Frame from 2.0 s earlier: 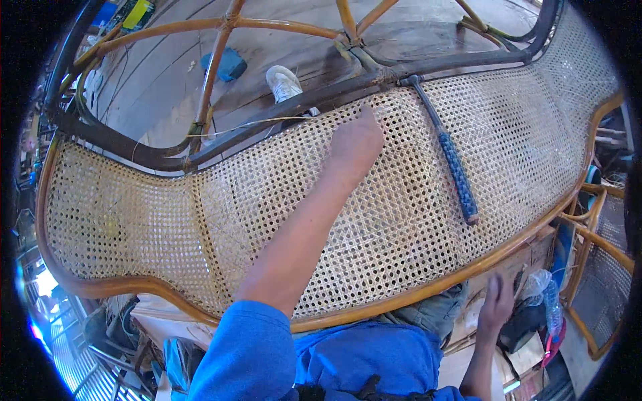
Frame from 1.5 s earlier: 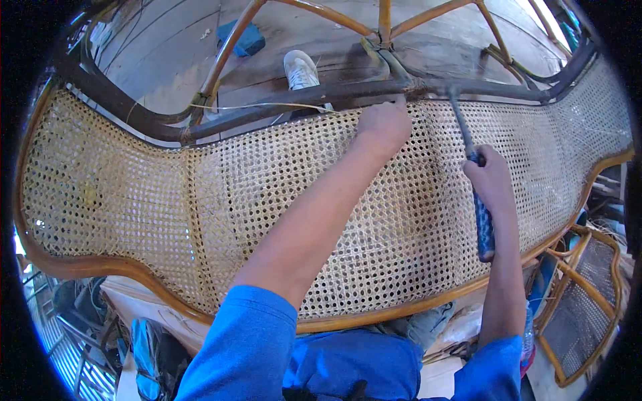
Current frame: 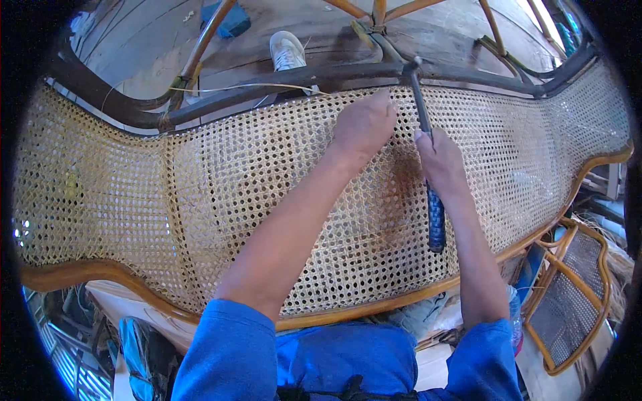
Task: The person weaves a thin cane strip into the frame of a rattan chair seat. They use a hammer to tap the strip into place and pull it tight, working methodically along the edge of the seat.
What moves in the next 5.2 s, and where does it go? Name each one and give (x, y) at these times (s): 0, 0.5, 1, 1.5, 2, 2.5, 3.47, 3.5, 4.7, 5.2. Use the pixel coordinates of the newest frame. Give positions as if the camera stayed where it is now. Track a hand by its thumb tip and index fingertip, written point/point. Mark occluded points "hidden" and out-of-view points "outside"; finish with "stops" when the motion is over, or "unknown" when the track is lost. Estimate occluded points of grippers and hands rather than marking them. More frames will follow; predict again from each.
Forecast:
hammer with blue wrapped handle: (429, 152) (445, 154) (441, 141) stops
long thin cane strip: (233, 87) (233, 87) (233, 87) (233, 87) (221, 91) (216, 69) (224, 77) (226, 82) (218, 69) (229, 63)
left hand: (392, 108)/(380, 102) (292, 126)/(342, 128) (288, 126)/(347, 118) (333, 130)/(351, 133) (307, 83)/(305, 85) (316, 86)/(312, 87) (318, 88)/(314, 88) stops
right hand: (421, 132)/(425, 146) (444, 147)/(453, 142) (342, 162)/(333, 149) (362, 127)/(358, 122) (343, 89)/(341, 79) (341, 91)/(337, 83) (340, 93)/(329, 84) (340, 92)/(328, 84) (337, 92)/(331, 89) (338, 89)/(332, 81)

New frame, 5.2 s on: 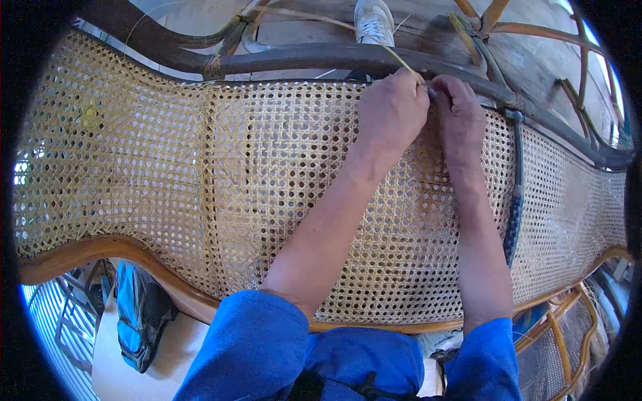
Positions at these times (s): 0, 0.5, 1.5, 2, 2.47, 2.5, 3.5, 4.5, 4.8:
hammer with blue wrapped handle: (519, 187) (519, 187) (519, 187) (519, 187) (519, 187) (519, 187) (496, 199) (480, 173) (470, 177)
long thin cane strip: (306, 15) (334, 6) (396, 54) (402, 55) (404, 58) (404, 58) (287, 35) (287, 17) (283, 20)
left hand: (421, 85)/(417, 83) (427, 91)/(422, 87) (428, 87)/(420, 84) (431, 92)/(423, 86) (430, 90)/(423, 90) (429, 89)/(422, 91) (415, 81)/(400, 83) stops
right hand: (439, 91)/(435, 80) (440, 97)/(432, 86) (437, 93)/(433, 82) (441, 95)/(432, 80) (444, 101)/(430, 85) (444, 101)/(430, 85) (486, 201)/(490, 189) (466, 169)/(468, 181) (459, 171)/(462, 184)

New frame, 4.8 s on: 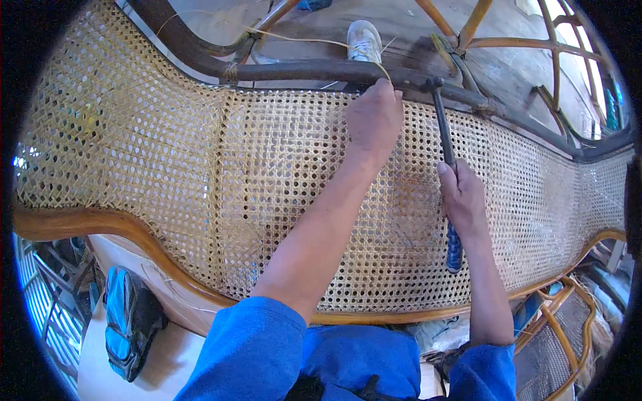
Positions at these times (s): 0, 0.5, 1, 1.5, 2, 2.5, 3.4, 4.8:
hammer with blue wrapped handle: (450, 170) (447, 177) (490, 186) (495, 183) stops
long thin cane strip: (291, 38) (293, 44) (295, 60) stops
left hand: (400, 93)/(388, 96) (401, 90)/(386, 95) (352, 112)/(405, 125) (341, 116)/(406, 115) (353, 112)/(414, 117) (418, 139)/(427, 148) (406, 130)/(407, 140) (391, 102)/(386, 109)
right hand: (441, 166)/(445, 179) (436, 163)/(439, 181) (484, 181)/(495, 174) (410, 160)/(414, 143) (408, 145)/(402, 137) (436, 137)/(431, 132) (437, 133)/(436, 130) (426, 106)/(424, 105)

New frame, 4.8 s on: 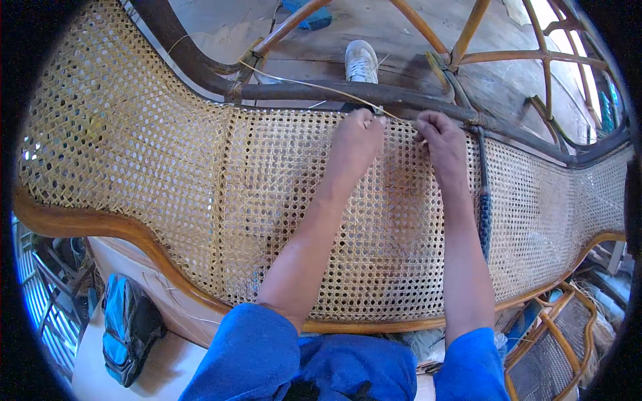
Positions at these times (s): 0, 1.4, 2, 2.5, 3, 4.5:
hammer with blue wrapped handle: (485, 192) (485, 192) (485, 192) (485, 192) (485, 192) (440, 184)
long thin cane strip: (291, 81) (303, 47) (300, 46) (306, 46) (315, 54) (288, 70)
left hand: (384, 121)/(380, 128) (393, 112)/(387, 112) (394, 114)/(387, 113) (397, 115)/(389, 114) (391, 109)/(385, 109) (387, 110)/(373, 111)
right hand: (418, 124)/(416, 122) (402, 114)/(405, 107) (406, 123)/(398, 113) (409, 125)/(401, 114) (407, 125)/(400, 115) (428, 189)/(436, 188)

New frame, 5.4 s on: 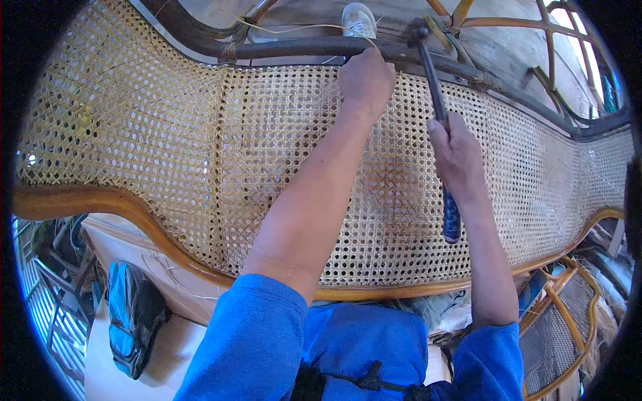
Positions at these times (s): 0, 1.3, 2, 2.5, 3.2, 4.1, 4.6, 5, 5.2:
hammer with blue wrapped handle: (443, 128) (495, 164) (498, 151) stops
long thin cane strip: (286, 31) (290, 25) (289, 38) (289, 38) (289, 38) (289, 38) (285, 8) (293, 23) outside
left hand: (388, 65)/(374, 67) (396, 61)/(390, 63) (356, 75)/(411, 93) (348, 91)/(413, 90) (398, 93)/(418, 108) (376, 64)/(375, 75) (387, 57)/(380, 59) (388, 59)/(382, 61) (391, 66)/(384, 68)
right hand: (427, 124)/(437, 133) (491, 162)/(502, 151) (486, 153)/(487, 144) (419, 135)/(424, 121) (441, 107)/(439, 104) (424, 70)/(424, 65) (409, 75)/(408, 68) (404, 73)/(406, 66) (404, 73)/(406, 65)

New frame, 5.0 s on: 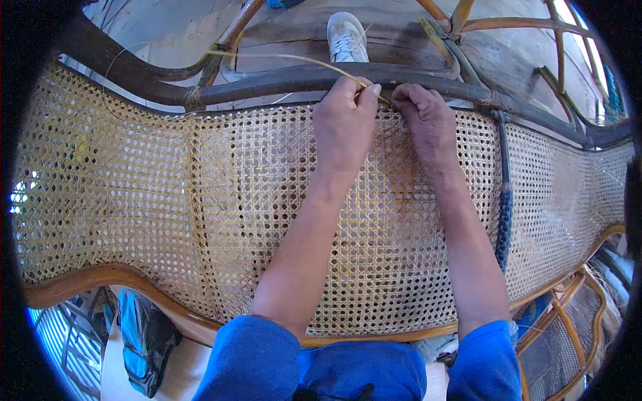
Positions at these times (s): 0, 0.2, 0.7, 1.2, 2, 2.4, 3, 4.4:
hammer with blue wrapped handle: (506, 186) (506, 186) (506, 186) (506, 186) (506, 186) (506, 186) (506, 186) (507, 172)
long thin cane strip: (261, 54) (248, 24) (252, 28) (255, 37) (258, 55) (254, 65) (253, 60) (259, 61)
left hand: (376, 88)/(369, 89) (380, 97)/(372, 100) (386, 97)/(378, 97) (385, 97)/(377, 98) (379, 95)/(370, 91) (373, 93)/(366, 90) stops
right hand: (398, 101)/(399, 91) (398, 101)/(399, 90) (403, 106)/(398, 94) (407, 111)/(399, 100) (410, 107)/(401, 101) (416, 97)/(410, 87) (400, 107)/(401, 98) (495, 137)/(505, 120)

